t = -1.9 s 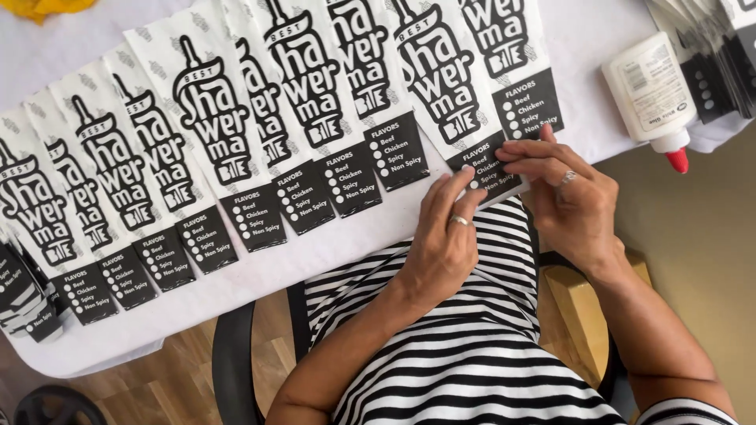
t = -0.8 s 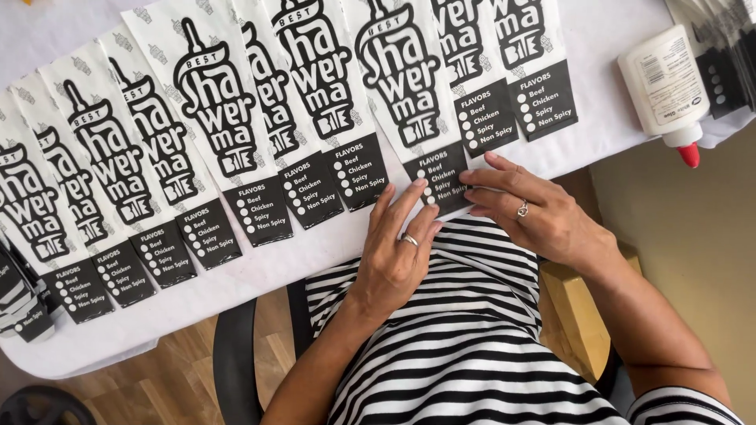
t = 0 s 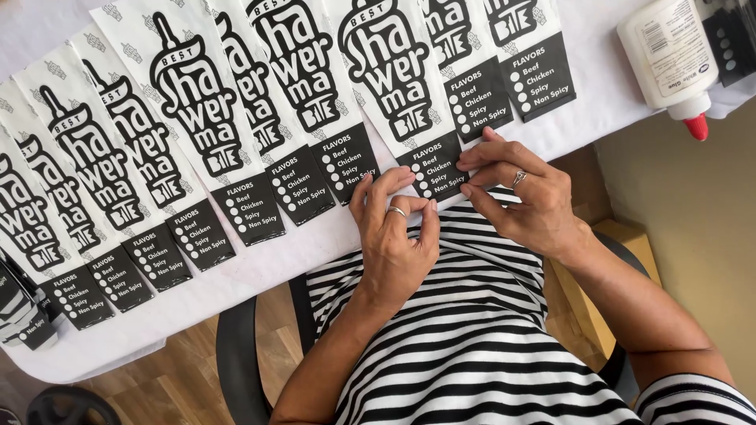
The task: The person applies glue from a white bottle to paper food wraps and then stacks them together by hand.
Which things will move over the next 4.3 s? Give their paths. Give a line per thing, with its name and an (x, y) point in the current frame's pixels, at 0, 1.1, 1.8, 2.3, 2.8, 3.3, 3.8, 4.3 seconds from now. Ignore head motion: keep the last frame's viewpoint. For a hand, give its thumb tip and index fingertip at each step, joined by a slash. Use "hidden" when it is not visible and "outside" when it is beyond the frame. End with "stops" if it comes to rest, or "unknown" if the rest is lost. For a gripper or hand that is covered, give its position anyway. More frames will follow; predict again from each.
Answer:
printed shawarma paper wrap: (454, 42) (454, 42) (454, 42) (454, 42) (445, 14) (436, 23) (428, 50) (428, 50)
printed shawarma paper wrap: (399, 80) (398, 80) (394, 58) (404, 64) (408, 60) (408, 60) (396, 56) (374, 84)
printed shawarma paper wrap: (310, 80) (310, 80) (310, 80) (310, 80) (310, 80) (310, 80) (304, 82) (324, 95)
left hand: (431, 198)/(425, 209) (438, 194)/(422, 192) (429, 185)/(436, 173) (456, 155)/(449, 142) (468, 109)/(465, 95) (456, 107)/(469, 106) (372, 214)/(354, 191) (384, 228)/(370, 206)
right hand: (459, 182)/(472, 186) (451, 175)/(462, 172) (509, 131)/(486, 120) (517, 108)/(514, 113) (491, 93)/(499, 75) (520, 82)/(496, 78) (468, 138)/(446, 120) (406, 227)/(389, 191)

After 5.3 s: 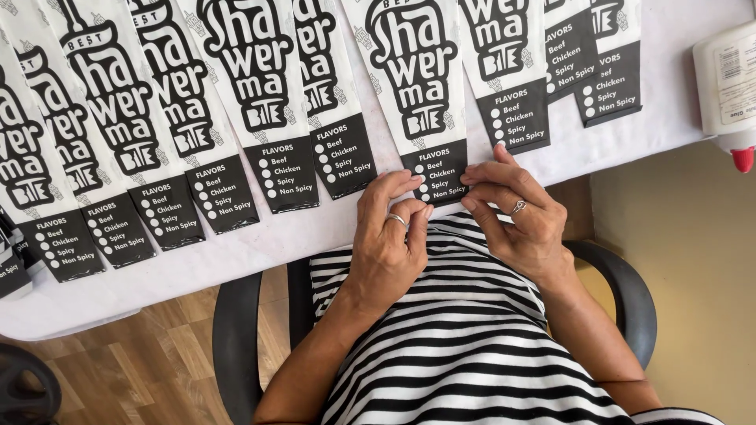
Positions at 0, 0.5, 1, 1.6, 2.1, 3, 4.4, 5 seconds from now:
printed shawarma paper wrap: (419, 85) (422, 86) (416, 86) (415, 86) (419, 62) stops
printed shawarma paper wrap: (320, 71) (320, 71) (320, 71) (320, 71) (352, 92) (364, 112) (347, 120) (323, 94)
printed shawarma paper wrap: (259, 83) (259, 83) (259, 83) (259, 83) (259, 83) (259, 83) (259, 83) (299, 119)
left hand: (430, 201)/(423, 207) (427, 197)/(422, 200) (429, 193)/(427, 189) (411, 211)/(414, 205) (401, 230)/(391, 203) (380, 223)/(374, 228) (374, 222)/(380, 218) (371, 243)/(343, 209)
right hand: (463, 193)/(466, 196) (448, 185)/(465, 173) (461, 185)/(466, 180) (474, 183)/(459, 187) (396, 224)/(390, 196) (409, 208)/(413, 215) (413, 200)/(404, 206) (372, 206)/(357, 191)

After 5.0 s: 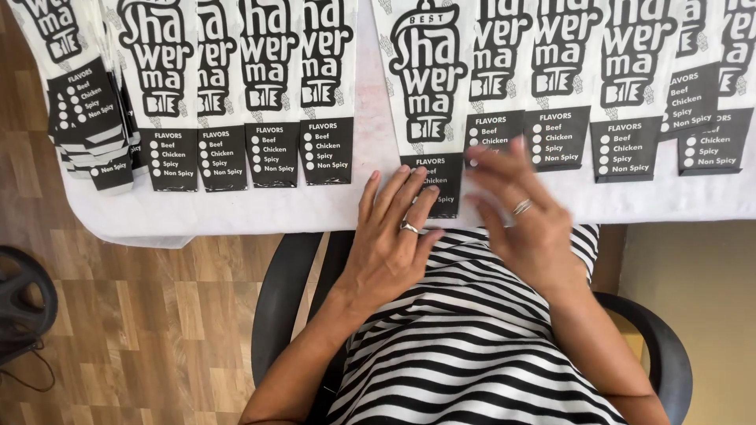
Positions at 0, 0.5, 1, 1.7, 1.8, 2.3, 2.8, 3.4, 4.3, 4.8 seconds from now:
printed shawarma paper wrap: (499, 65) (486, 149) stops
printed shawarma paper wrap: (428, 94) (428, 103) (424, 103) (419, 107) (418, 106) (415, 107) (418, 108) (465, 71) (451, 81) (451, 81)
printed shawarma paper wrap: (325, 71) (325, 71) (325, 71) (325, 71) (325, 71) (325, 71) (325, 71) (387, 85) (403, 106) (401, 110)
left hand: (448, 228)/(437, 187) (421, 223)/(421, 218) (419, 212)/(415, 211) (410, 208)/(419, 202) (405, 210)/(421, 201) (414, 204)/(419, 194) (398, 201)/(390, 185) (399, 221)/(382, 176) (385, 223)/(387, 217) (384, 213)/(379, 213)
right hand: (468, 190)/(463, 171) (443, 220)/(448, 220) (450, 208)/(454, 214) (448, 199)/(455, 205) (448, 202)/(455, 204) (439, 200)/(451, 198) (437, 213)/(427, 198) (406, 213)/(402, 196) (412, 222)/(415, 225) (416, 215)/(419, 219)

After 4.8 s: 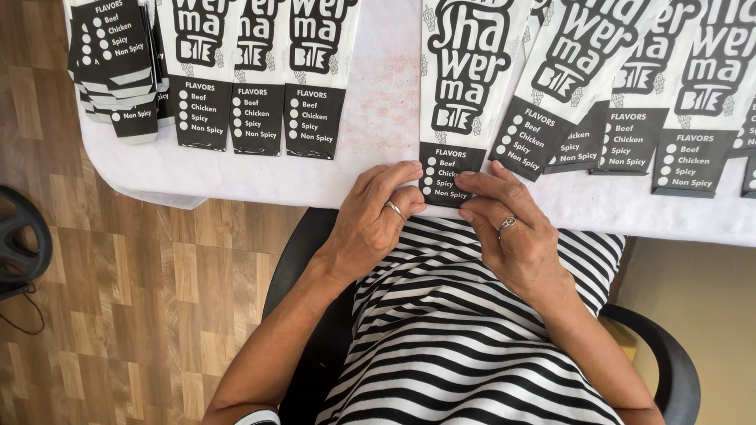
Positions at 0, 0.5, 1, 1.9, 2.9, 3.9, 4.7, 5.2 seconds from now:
printed shawarma paper wrap: (459, 89) (458, 89) (458, 86) (460, 81) (504, 67) (518, 82) stops
printed shawarma paper wrap: (314, 54) (314, 54) (314, 54) (314, 54) (385, 50) (427, 88) (425, 97) (423, 91)
left hand: (424, 198)/(417, 198) (429, 196)/(415, 203) (421, 189)/(416, 174) (421, 190)/(416, 172) (447, 186)/(420, 136) (406, 214)/(412, 211) (406, 197)/(396, 198) (419, 195)/(406, 184)
right hand: (460, 204)/(462, 209) (457, 197)/(463, 206) (460, 195)/(465, 198) (458, 198)/(464, 196) (497, 183)/(491, 172) (433, 212)/(437, 210) (435, 197)/(445, 204) (438, 196)/(441, 198)

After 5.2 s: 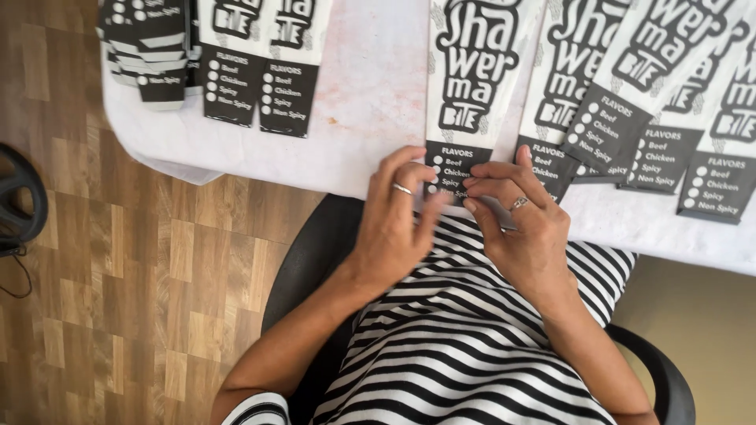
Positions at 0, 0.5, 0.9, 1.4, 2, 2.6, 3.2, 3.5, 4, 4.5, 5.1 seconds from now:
printed shawarma paper wrap: (465, 85) (464, 87) (470, 87) (586, 77) (572, 90) stops
printed shawarma paper wrap: (293, 45) (293, 45) (293, 45) (451, 47) (474, 83) (468, 89) (465, 91) (465, 89) (462, 82) (471, 80) (556, 82)
printed shawarma paper wrap: (235, 40) (235, 40) (235, 40) (235, 40) (235, 40) (235, 40) (235, 40) (235, 40) (235, 40) (245, 19) (472, 83)
left hand: (445, 191)/(433, 179) (431, 188)/(433, 179) (397, 169)/(417, 158) (494, 198)/(483, 139) (431, 207)/(434, 198) (430, 194)/(421, 201) (426, 189)/(422, 180) (463, 202)/(429, 179) (430, 188)/(426, 175) (298, 98)/(254, 58) (476, 237)/(470, 161)
right hand: (463, 194)/(466, 196) (449, 194)/(470, 191) (476, 200)/(460, 190) (553, 188)/(548, 167) (455, 214)/(460, 208) (464, 198)/(471, 204) (453, 192)/(468, 191) (463, 197)/(472, 193) (450, 191)/(473, 191) (477, 198)/(457, 193) (558, 197)/(529, 182)

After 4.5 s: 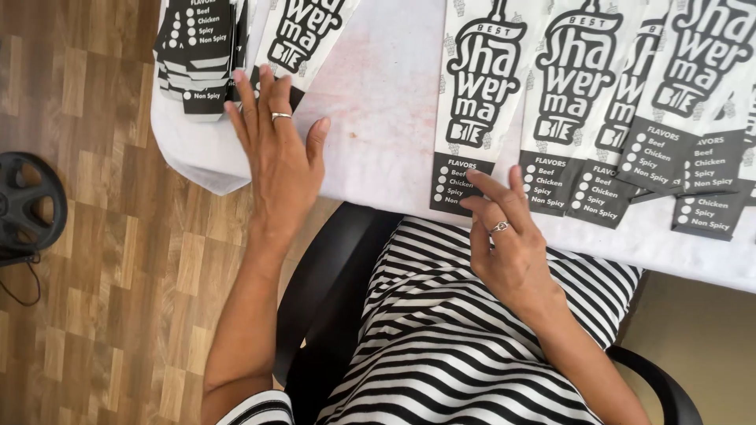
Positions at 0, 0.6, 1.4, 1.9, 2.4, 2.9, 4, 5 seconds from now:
printed shawarma paper wrap: (476, 104) (553, 107) stops
printed shawarma paper wrap: (289, 47) (479, 101) (465, 102) (466, 109) (467, 111) (468, 110) (470, 93) (453, 59)
left hand: (323, 116)/(287, 81) (480, 247)/(475, 173) (431, 214)/(436, 211) (431, 202)/(426, 208) (431, 201)/(428, 185) (428, 189)/(428, 178) (444, 196)/(426, 173) (445, 156)/(437, 145)
right hand: (481, 208)/(463, 203) (556, 209)/(529, 193) (452, 220)/(459, 219) (459, 206)/(465, 213) (454, 201)/(464, 201) (459, 201)/(465, 200) (479, 208)/(471, 196) (558, 223)/(574, 213)

